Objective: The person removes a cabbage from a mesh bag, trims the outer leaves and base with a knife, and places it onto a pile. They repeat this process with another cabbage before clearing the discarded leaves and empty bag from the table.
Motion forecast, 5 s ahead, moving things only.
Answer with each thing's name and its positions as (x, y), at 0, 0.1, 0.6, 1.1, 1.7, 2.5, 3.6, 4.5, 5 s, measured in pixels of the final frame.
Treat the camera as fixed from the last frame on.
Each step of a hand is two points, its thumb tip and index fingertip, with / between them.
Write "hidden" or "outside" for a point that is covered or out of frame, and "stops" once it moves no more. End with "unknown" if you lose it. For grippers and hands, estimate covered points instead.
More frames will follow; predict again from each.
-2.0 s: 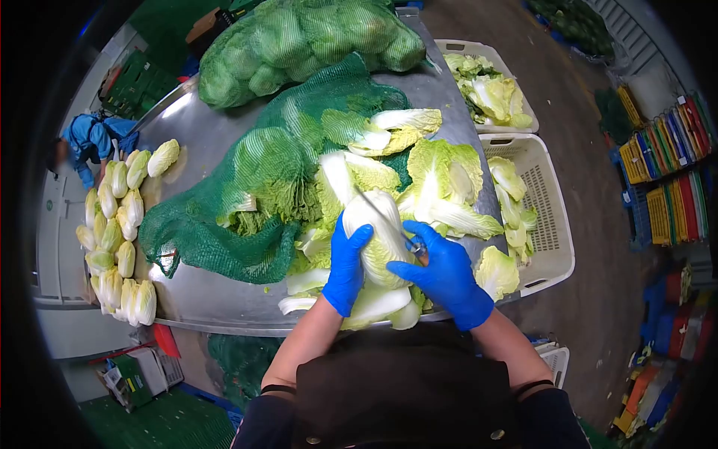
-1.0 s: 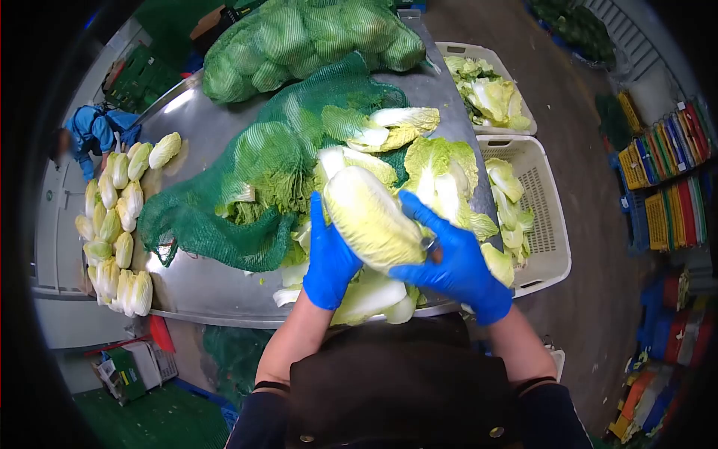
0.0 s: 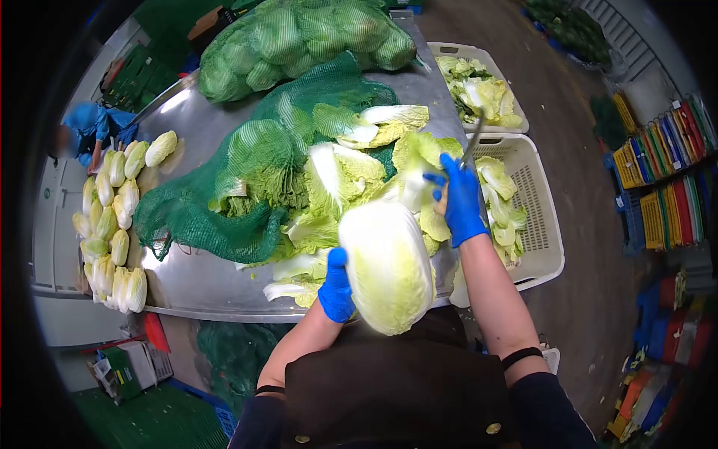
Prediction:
pale yellow-green napa cabbage: (387, 265) (359, 243) (259, 204) (114, 266) (92, 232) (85, 225) hidden hidden hidden
napa cabbage with yellow heart: (267, 164) (267, 164) (267, 164) (267, 164) (267, 164) (267, 164) (266, 169) (380, 222) (386, 226)
curved knife: (472, 140) (430, 166) hidden hidden hidden hidden hidden hidden (446, 233)
heap of loose cabbage leaves: (415, 196) (415, 196) (406, 193) (382, 194) (348, 156) stops
left hand: (338, 235)/(381, 222) (303, 217)/(352, 199) (260, 208)/(266, 182) (100, 282)/(102, 253) (82, 259)/(86, 248) (96, 220)/(100, 214) (235, 155)/(231, 157) (370, 220)/(376, 175) (384, 242)/(368, 185)
right hand: (443, 159)/(437, 157) (418, 194)/(421, 186) (427, 222)/(427, 223) (474, 168)/(476, 167) (363, 189)/(368, 185) (417, 243)/(412, 249) (288, 152)/(297, 147) (402, 257)/(404, 262) (443, 237)/(447, 233)

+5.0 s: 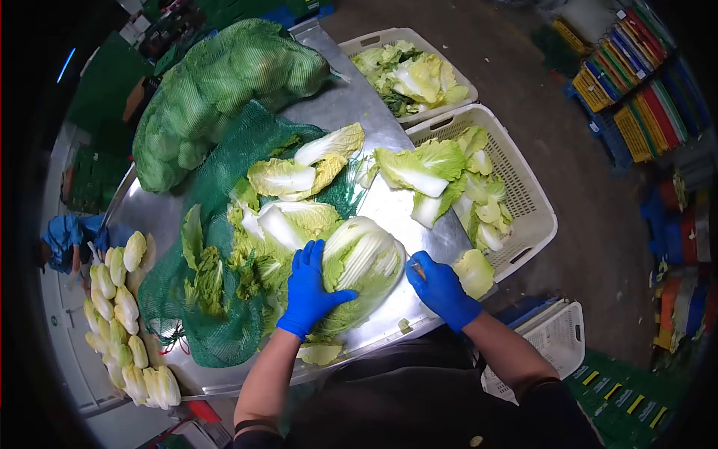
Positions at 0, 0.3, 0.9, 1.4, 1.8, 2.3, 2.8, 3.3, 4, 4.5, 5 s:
napa cabbage with yellow heart: (353, 273) (353, 270) (348, 262) (335, 264) (330, 275) (326, 264) (316, 291) (333, 274) (318, 268) (279, 261) (283, 267)
curved knife: (413, 265) (398, 253) (393, 240) (379, 265) (366, 269) (364, 248) (376, 191) (347, 221) (321, 225) (448, 175) (337, 251)
left hand: (355, 296)/(319, 244) (353, 292)/(319, 241) (341, 279)/(317, 231) (332, 310)/(282, 264) (325, 301)/(271, 277) (317, 282)/(279, 252) (300, 298)/(252, 275) (295, 298)/(244, 281) (340, 298)/(283, 245) (242, 287)/(240, 256) (229, 294)/(254, 251)
right hand: (411, 271)/(415, 264) (399, 264)/(407, 260) (399, 262)/(405, 256) (388, 269)/(380, 235) (379, 278)/(357, 247) (379, 263)/(357, 237) (388, 215)/(393, 211) (346, 262)/(348, 239) (323, 275)/(333, 238) (424, 215)/(427, 214) (328, 310)/(333, 260)

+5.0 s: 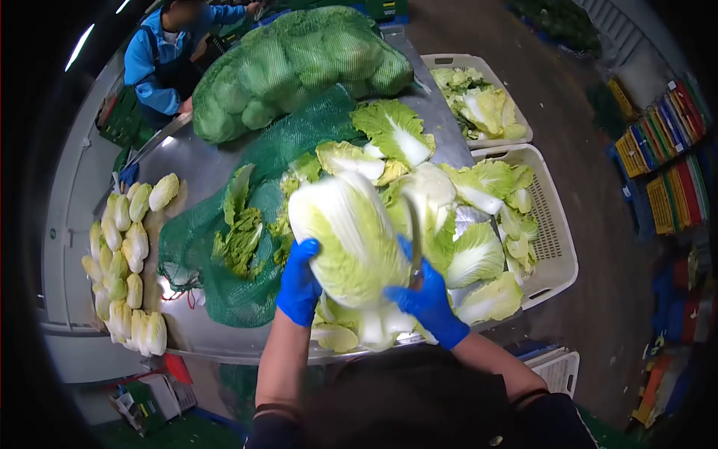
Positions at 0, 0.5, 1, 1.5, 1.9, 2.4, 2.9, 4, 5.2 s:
napa cabbage with yellow heart: (350, 240) (384, 267) (387, 266) (387, 264) (379, 268) (368, 277) (375, 270) (381, 258) (326, 263)
curved knife: (414, 236) (413, 258) (410, 258) (408, 257) (417, 206) (438, 221) (378, 219) (390, 204) (419, 195)
left hand: (296, 249)/(324, 217) (392, 294)/(372, 237) (393, 292)/(374, 235) (390, 291)/(369, 236) (391, 307)/(346, 236) (381, 286)/(356, 242) (388, 287)/(354, 235) (407, 273)/(358, 239) (258, 281)/(275, 244)
right hand: (393, 289)/(404, 245) (425, 285)/(430, 283) (421, 287)/(428, 284) (417, 280)/(422, 276) (417, 252)/(414, 237) (417, 233)/(425, 210) (388, 257)/(388, 238) (392, 241)/(386, 226) (410, 244)/(412, 233)

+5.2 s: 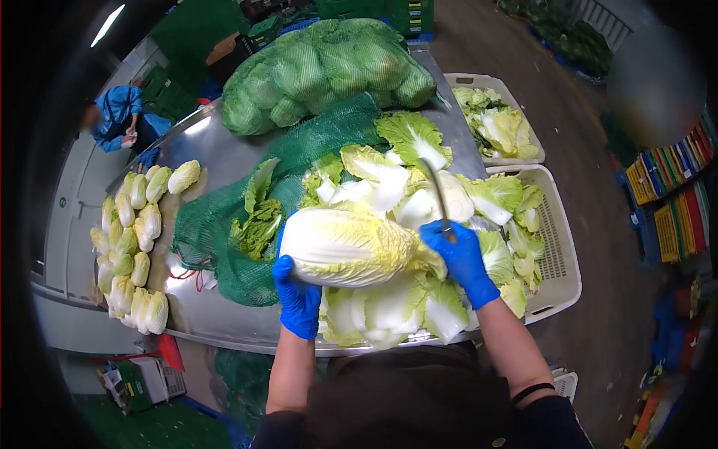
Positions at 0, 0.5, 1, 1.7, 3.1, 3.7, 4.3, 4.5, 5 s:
napa cabbage with yellow heart: (346, 248) (355, 242) (379, 282) (340, 240) (355, 256) (379, 296) (372, 287) (362, 283) (321, 273)
curved knife: (436, 194) (459, 214) (390, 228) (418, 268) (408, 237) (394, 247) (387, 238) (391, 237) (330, 225)
left hand: (279, 257)/(298, 227) (313, 256)/(322, 228) (381, 305)/(366, 251) (309, 248)/(308, 224) (327, 265)/(334, 241) (376, 311)/(369, 263) (394, 314)/(349, 255) (387, 305)/(334, 258) (345, 295)/(300, 248)
right hand: (425, 238)/(427, 230) (431, 259)/(431, 245) (389, 281)/(390, 238) (399, 280)/(402, 256) (393, 287)/(401, 246) (389, 304)/(395, 255) (391, 308)/(402, 268) (384, 303)/(397, 272) (334, 285)/(347, 238)

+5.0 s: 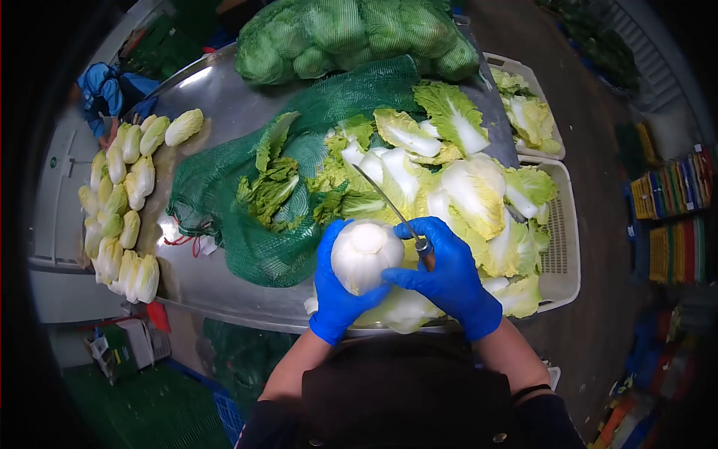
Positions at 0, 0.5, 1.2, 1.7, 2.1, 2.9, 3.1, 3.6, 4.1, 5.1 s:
napa cabbage with yellow heart: (367, 257) (341, 248) (309, 243) (223, 224) (152, 212) (142, 177) stops
curved knife: (389, 204) (357, 190) (294, 190) (417, 161) (360, 177) (347, 208) (298, 196) (327, 284) (421, 269) (708, 276)
slack green mesh bag with red drawstring: (269, 174) (269, 174) (269, 174) (269, 174) (269, 174) (268, 187) (258, 190) (331, 192) (410, 184) (614, 204)
heap of loose cabbage leaves: (443, 205) (443, 205) (443, 205) (443, 205) (443, 205) (443, 205) (443, 205) (443, 205) (503, 212) (621, 271)
left hand: (392, 284)/(341, 225) (341, 280)/(295, 216) (279, 268)/(245, 220) (141, 231)/(160, 201) (119, 223)/(125, 205) (188, 204)/(191, 195) (191, 210)/(196, 189) (259, 188)/(249, 168) (402, 173)/(395, 154) (633, 102)/(622, 94)
right hand: (389, 276)/(406, 220) (337, 269)/(358, 231) (272, 262)/(292, 243) (412, 207)/(434, 167) (362, 208)/(371, 181) (337, 246)/(350, 221) (281, 243)/(302, 189) (337, 311)/(344, 297) (431, 298)/(435, 283) (677, 265)/(676, 255)

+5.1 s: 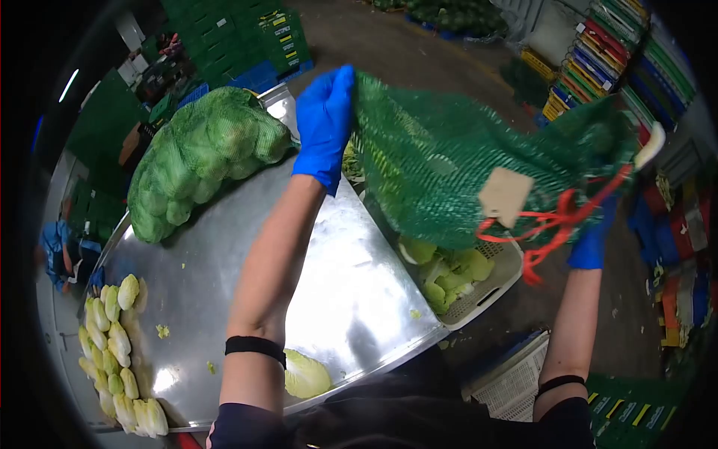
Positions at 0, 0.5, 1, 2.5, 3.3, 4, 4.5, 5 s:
curved knife: (650, 148) (591, 110) hidden hidden hidden hidden hidden hidden
slack green mesh bag with red drawstring: (477, 168) (492, 208) (550, 216) (258, 187) (237, 314) (191, 389) (237, 307) (414, 238)
left hand: (348, 76)/(348, 75) (426, 138)/(439, 143) (445, 226)/(447, 197) (74, 235)/(86, 214) (169, 315)/(174, 299) (172, 389)/(162, 390) (212, 274)/(200, 264) (380, 224)/(380, 206)
right hand: (591, 177)/(584, 164) (548, 158)/(544, 148) (611, 203)/(605, 192) (475, 161)/(461, 152) (214, 340)/(210, 336) (229, 415)/(220, 403) (299, 369)/(293, 351) (474, 285)/(469, 278)

